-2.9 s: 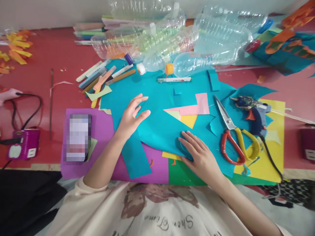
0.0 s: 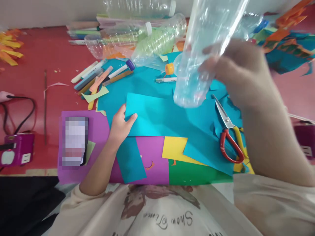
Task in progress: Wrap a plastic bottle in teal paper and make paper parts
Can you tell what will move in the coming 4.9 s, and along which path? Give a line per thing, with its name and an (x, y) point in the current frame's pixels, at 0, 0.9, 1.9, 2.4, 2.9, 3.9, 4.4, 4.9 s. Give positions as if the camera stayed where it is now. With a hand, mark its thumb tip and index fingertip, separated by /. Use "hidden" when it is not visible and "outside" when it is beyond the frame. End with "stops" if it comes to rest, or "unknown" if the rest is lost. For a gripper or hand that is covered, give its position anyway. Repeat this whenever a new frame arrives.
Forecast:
wide teal paper sheet: (170, 119) (170, 117) (162, 113) (162, 113) (162, 117) (161, 119) (159, 118) (158, 120)
clear plastic bottle with white cap: (207, 46) (164, 109) (163, 106) (163, 104) (160, 108) (161, 108) (160, 102) (158, 105)
left hand: (137, 113)/(135, 104) (142, 100)/(149, 95) (159, 119)/(160, 101) (162, 124)/(163, 102) (165, 132)/(169, 110) (160, 121)/(153, 96) (160, 120)/(149, 94) (157, 113)/(160, 105)
right hand: (203, 60)/(199, 61) (171, 118)/(172, 95) (168, 123)/(167, 100) (169, 121)/(168, 98) (170, 123)/(165, 102) (166, 126)/(163, 105) (168, 130)/(170, 103) (165, 136)/(163, 113)

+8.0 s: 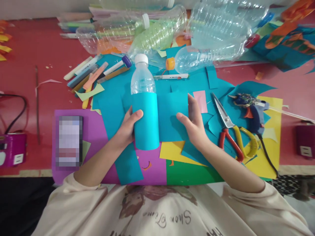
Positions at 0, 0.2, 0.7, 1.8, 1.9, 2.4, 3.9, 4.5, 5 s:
wide teal paper sheet: (149, 121) (148, 122) (154, 130) (158, 128) (158, 126) (154, 128) (151, 119) stops
clear plastic bottle with white cap: (145, 104) (145, 105) (153, 113) (158, 112) (158, 109) (155, 109) (149, 102) (148, 102) (149, 104)
dark blue hot glue gun: (254, 108) (254, 108) (254, 108) (254, 108) (254, 108) (254, 108) (254, 107) (258, 97) (208, 102)
left hand: (144, 108)/(145, 101) (145, 110)/(145, 100) (157, 121)/(150, 104) (154, 115)/(155, 101) (156, 114)/(156, 101) (154, 120)/(156, 109) (150, 116)/(151, 103) (148, 113)/(150, 101) (151, 116)/(148, 104)
right hand: (175, 115)/(180, 94) (174, 114)/(172, 116) (170, 128)/(178, 137) (166, 126)/(171, 134) (167, 125)/(171, 132) (166, 125)/(162, 131) (248, 122)/(259, 122) (243, 120)/(243, 110) (194, 112)/(193, 114)

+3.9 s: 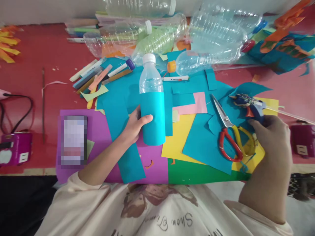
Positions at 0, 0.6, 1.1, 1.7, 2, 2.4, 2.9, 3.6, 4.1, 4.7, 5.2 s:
clear plastic bottle with white cap: (152, 102) (150, 102) (152, 104) (156, 104) (156, 104) (156, 104) (155, 103) (154, 103) (154, 102) (151, 100) (147, 97)
dark blue hot glue gun: (252, 107) (255, 97) (207, 102) (210, 104) (209, 104) (209, 104) (207, 105) (206, 105) (206, 106) (202, 108) (200, 110)
left hand: (153, 115)/(153, 103) (152, 112)/(152, 102) (154, 115)/(151, 105) (156, 120)/(153, 105) (157, 121)/(154, 105) (156, 121)/(153, 105) (155, 120)/(152, 105) (155, 120)/(152, 105) (156, 120)/(152, 104) (154, 118)/(150, 103) (151, 115)/(148, 101)
right hand: (246, 122)/(257, 122) (241, 119)/(241, 109) (195, 111)/(193, 113) (192, 114)/(197, 117) (192, 115)/(197, 116) (193, 115)/(197, 117) (191, 116)/(195, 116) (190, 116)/(195, 117) (190, 116)/(195, 117) (189, 119)/(195, 121) (187, 120)/(196, 124)

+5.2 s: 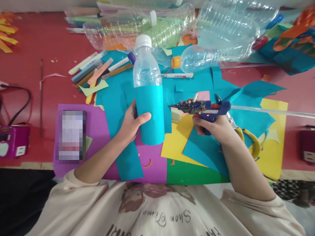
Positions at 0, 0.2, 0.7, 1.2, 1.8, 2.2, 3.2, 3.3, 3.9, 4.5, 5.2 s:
wide teal paper sheet: (150, 115) (150, 114) (150, 114) (149, 113) (146, 109) (144, 107) (143, 106) (143, 106) (140, 103) (138, 101) (137, 100)
clear plastic bottle with white cap: (148, 94) (147, 93) (148, 93) (146, 91) (142, 87) (139, 86) (138, 85) (138, 85) (134, 83) (131, 81) (129, 80)
dark blue hot glue gun: (205, 109) (205, 110) (206, 110) (203, 111) (201, 112) (199, 114) (199, 114) (199, 114) (197, 116) stops
left hand: (152, 113)/(149, 98) (151, 112)/(147, 97) (151, 112)/(148, 98) (150, 110)/(147, 97) (146, 107)/(144, 94) (144, 106)/(142, 93) (142, 104)/(141, 93) (142, 104)/(141, 94) (139, 101)/(138, 93) (135, 98)/(135, 87) (133, 97)/(134, 88)
right hand: (189, 120)/(198, 124) (188, 120)/(198, 124) (188, 120)/(195, 121) (187, 120)/(195, 123) (187, 122)/(196, 125) (187, 123)/(194, 125) (186, 124)/(195, 128) (186, 124)/(195, 128) (187, 125)/(193, 127) (186, 127)/(194, 129) (186, 127)/(194, 129)

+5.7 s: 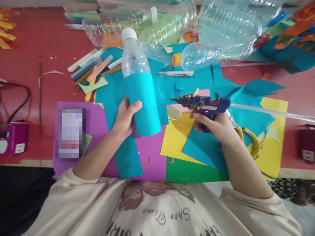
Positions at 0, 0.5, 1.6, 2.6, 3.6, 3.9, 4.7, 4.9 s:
wide teal paper sheet: (143, 104) (144, 106) (146, 107) (152, 114) (158, 118) (156, 117) (159, 115) (160, 115)
clear plastic bottle with white cap: (139, 85) (140, 87) (143, 89) (151, 99) (160, 105) (159, 105) (158, 102) (158, 101)
dark blue hot glue gun: (204, 106) (267, 95) (248, 99) stops
left hand: (141, 99)/(141, 92) (141, 101)/(141, 94) (146, 102)/(145, 93) (150, 108)/(153, 104) (151, 105)/(159, 106) (151, 105)/(162, 109) unknown
right hand: (190, 115)/(193, 117) (253, 108)/(258, 108) (205, 102)/(186, 100) (179, 108)/(163, 106) (167, 128)/(161, 114) (164, 136)/(155, 130) (182, 114)/(179, 123) (172, 115)/(172, 104)

